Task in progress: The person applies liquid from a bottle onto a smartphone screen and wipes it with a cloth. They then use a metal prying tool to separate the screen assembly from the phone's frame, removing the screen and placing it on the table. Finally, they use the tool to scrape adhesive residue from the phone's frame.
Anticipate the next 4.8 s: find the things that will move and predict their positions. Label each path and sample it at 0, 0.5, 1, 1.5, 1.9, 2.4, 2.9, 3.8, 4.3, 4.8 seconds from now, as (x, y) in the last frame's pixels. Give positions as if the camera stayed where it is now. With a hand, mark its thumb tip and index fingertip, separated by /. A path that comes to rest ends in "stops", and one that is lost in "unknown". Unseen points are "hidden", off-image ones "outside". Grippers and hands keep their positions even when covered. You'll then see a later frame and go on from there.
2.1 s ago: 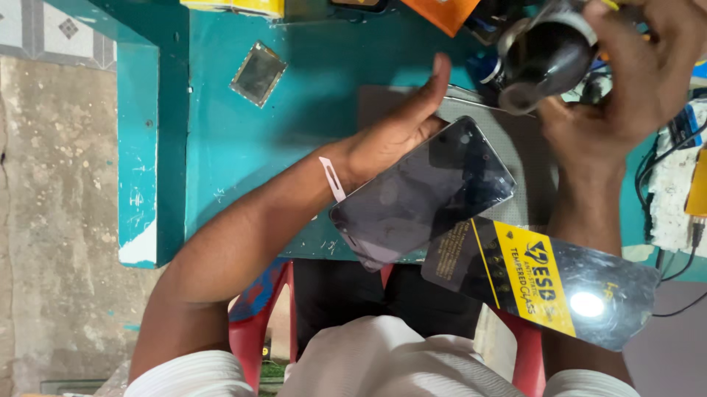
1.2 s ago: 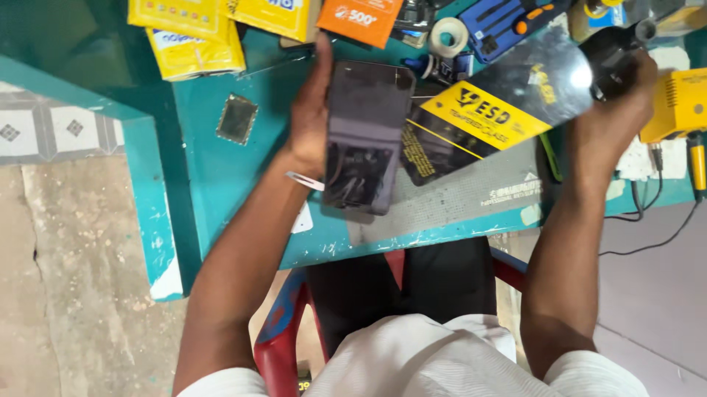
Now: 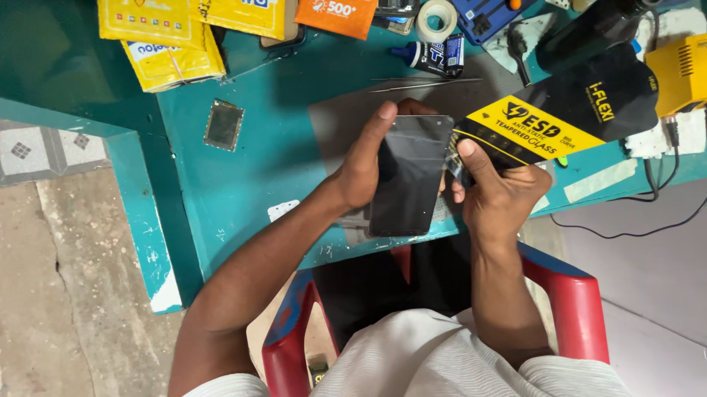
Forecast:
black smartphone: (410, 175) (414, 191) (396, 172) (393, 166) (394, 166) (401, 165) (378, 142) (375, 134) (400, 156) (417, 184)
black and yellow tempered glass card: (555, 118) (564, 79) (581, 102) (560, 150) (555, 151) (550, 167) (549, 184) (528, 180) (539, 158) (563, 130)
thin metal prying blade: (353, 224) (352, 226) (334, 211) (333, 205) (333, 207) (345, 212) (329, 201) (329, 197) (341, 210) (351, 222)
left hand: (386, 103)/(438, 124) (405, 116)/(455, 159) (359, 87)/(431, 129) (349, 74)/(428, 117) (352, 76)/(432, 119) (362, 91)/(423, 116) (323, 65)/(405, 97) (327, 75)/(399, 100) (351, 81)/(421, 113) (394, 98)/(447, 145)
right hand: (466, 141)/(468, 141) (473, 115)/(482, 118) (493, 139)/(504, 130) (467, 168)/(477, 164) (464, 165)/(470, 162) (452, 173)/(469, 176) (454, 195)/(459, 192) (447, 201)/(440, 201) (459, 173)/(467, 168) (477, 138)/(477, 151)

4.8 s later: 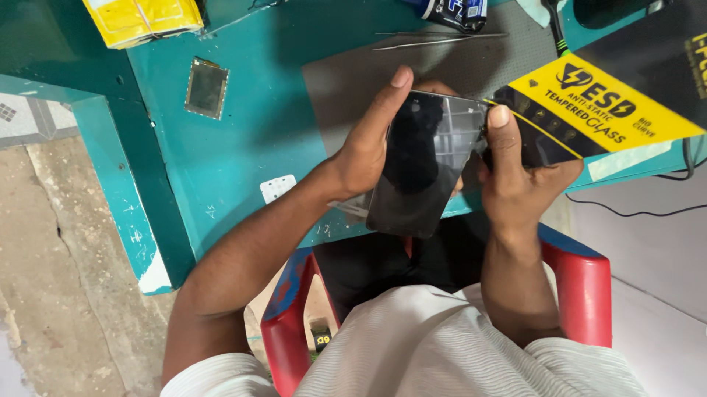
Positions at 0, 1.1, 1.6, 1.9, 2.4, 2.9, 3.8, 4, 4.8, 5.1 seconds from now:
black smartphone: (425, 163) (411, 177) (405, 173) (406, 175) (391, 173) (382, 13) (348, 42) (350, 43) (360, 47) (363, 50)
black and yellow tempered glass card: (608, 97) (545, 37) (534, 44) (526, 45) (510, 27) (569, 86) (556, 120) (553, 124) (538, 92) (537, 90)
thin metal prying blade: (349, 207) (324, 197) (320, 193) (321, 192) (319, 171) hidden hidden hidden hidden hidden
left hand: (401, 58)/(462, 115) (402, 74)/(437, 66) (402, 77)/(419, 80) (399, 79)/(433, 84) (392, 55)/(444, 134) (236, 12)/outside outside/(396, 2) outside/(399, 9) outside/(405, 18) outside/(402, 4)
right hand: (499, 107)/(497, 122) (461, 103)/(474, 81) (449, 106)/(461, 86) (445, 112)/(454, 96) (446, 127)/(462, 97) (464, 83)/(469, 80) (441, 123)/(433, 125) (441, 119)/(434, 120) (441, 113)/(441, 106) (443, 111)/(442, 111)

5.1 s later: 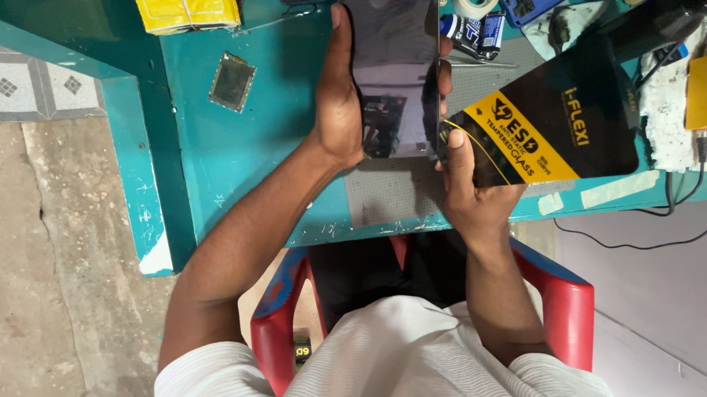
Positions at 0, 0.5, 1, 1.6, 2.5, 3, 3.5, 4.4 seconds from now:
black smartphone: (395, 71) (391, 67) (369, 51) (392, 59) (392, 69) (392, 72) (392, 72) (395, 77)
black and yellow tempered glass card: (541, 125) (545, 95) (525, 68) (534, 107) (531, 108) (531, 109) (532, 110) (533, 118)
black plastic bottle: (652, 26) (652, 26) (675, 20) outside (476, 30) (479, 40) (481, 39) (477, 25)
left hand: (329, 15)/(434, 36) (329, 3)/(430, 41) (303, 0)/outside outside/(423, 12) (339, 15)/(402, 9) (341, 17)/(407, 18) (341, 16)/(403, 15) (344, 19)/(402, 7)
right hand: (457, 134)/(455, 134) (456, 136)/(450, 152) (625, 39)/outside (535, 9)/outside (494, 45)/(508, 31) (497, 56)/(483, 58) (493, 54)/(516, 23) (493, 54)/(491, 24)

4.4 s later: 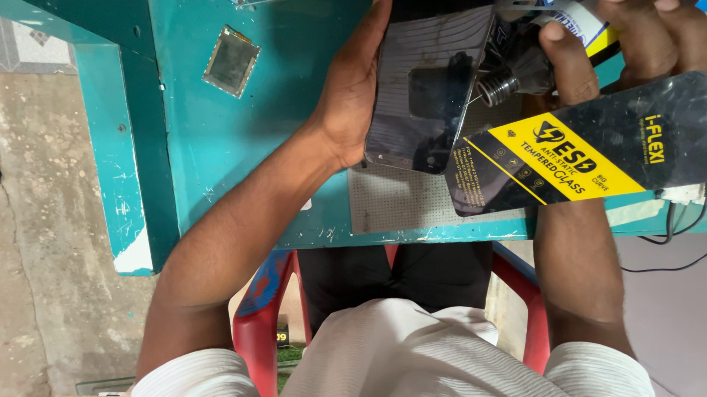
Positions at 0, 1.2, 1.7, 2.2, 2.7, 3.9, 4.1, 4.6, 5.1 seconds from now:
black smartphone: (426, 82) (430, 78) (425, 69) (428, 67) (429, 68) (435, 75) (435, 75) (411, 57) (441, 86)
black and yellow tempered glass card: (574, 149) (574, 150) (571, 145) (576, 140) (573, 144) (569, 157) (570, 155) (560, 129) (545, 167)
black plastic bottle: (552, 50) (569, 34) (567, 33) (567, 32) (568, 30) (577, 24) (576, 25) outside outside
thin metal prying blade: (525, 6) (531, 4) outside outside outside (534, 8) (537, 4) outside (519, 39)
left hand: (380, 10)/(443, 2) (380, 1)/outside (369, 17)/outside (366, 18)/outside (362, 21)/outside (377, 14)/(458, 26) (381, 5)/(460, 31) outside/(452, 14) (390, 4)/(486, 46)
right hand: (537, 69)/(546, 38) (574, 44)/(574, 4) (550, 59)/(573, 6) (556, 38)/(559, 7) (551, 59)/(564, 7) (540, 75)/outside (522, 73)/outside (657, 22)/outside (702, 23)/outside

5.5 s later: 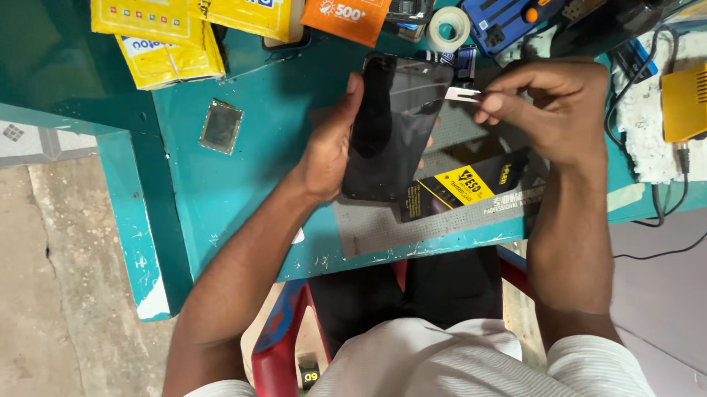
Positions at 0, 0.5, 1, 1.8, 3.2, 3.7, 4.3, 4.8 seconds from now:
black smartphone: (394, 128) (357, 100) (356, 100) (364, 96) (379, 106) (391, 113) (422, 306) hidden
black and yellow tempered glass card: (464, 185) (465, 158) (469, 156) (478, 161) (528, 151) (535, 133) (543, 122) (580, 224)
left hand: (348, 74)/(422, 94) (297, 48)/(393, 70) (292, 49)/(391, 58) (298, 45)/(393, 72) (316, 65)/(415, 72) (334, 74)/(422, 77) (416, 116)/(430, 133) (434, 311)/(426, 304)
right hand: (485, 96)/(489, 100) (560, 27)/(559, 52) (676, 48)/(664, 61) (688, 117)/(705, 99) (440, 171)/(448, 161) (451, 164)/(454, 165) (478, 142)/(470, 147) (516, 231)/(511, 222)

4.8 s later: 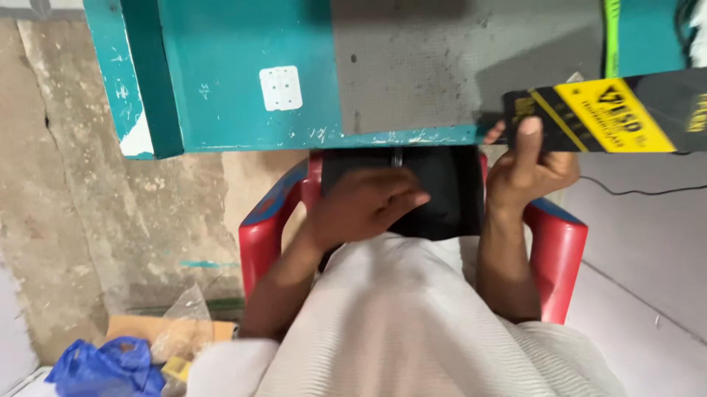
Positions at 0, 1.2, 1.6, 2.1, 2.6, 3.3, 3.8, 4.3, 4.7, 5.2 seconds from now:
black smartphone: hidden (422, 256) (391, 133) outside outside outside outside outside outside outside
black and yellow tempered glass card: (613, 114) (525, 115) (523, 13) outside outside (508, 22) (512, 21) (516, 21) (512, 24) (511, 17)
left hand: (423, 203)/(416, 197) (371, 240)/(392, 237) (351, 103)/(370, 98) outside outside outside outside outside outside outside
right hand: (534, 120)/(530, 113) (503, 190)/(490, 201) (498, 94)/(465, 107) outside outside (438, 32)/(443, 20) (439, 30)/(444, 23) (437, 28)/(443, 17) (438, 28)/(442, 22) (436, 21)/(437, 15)

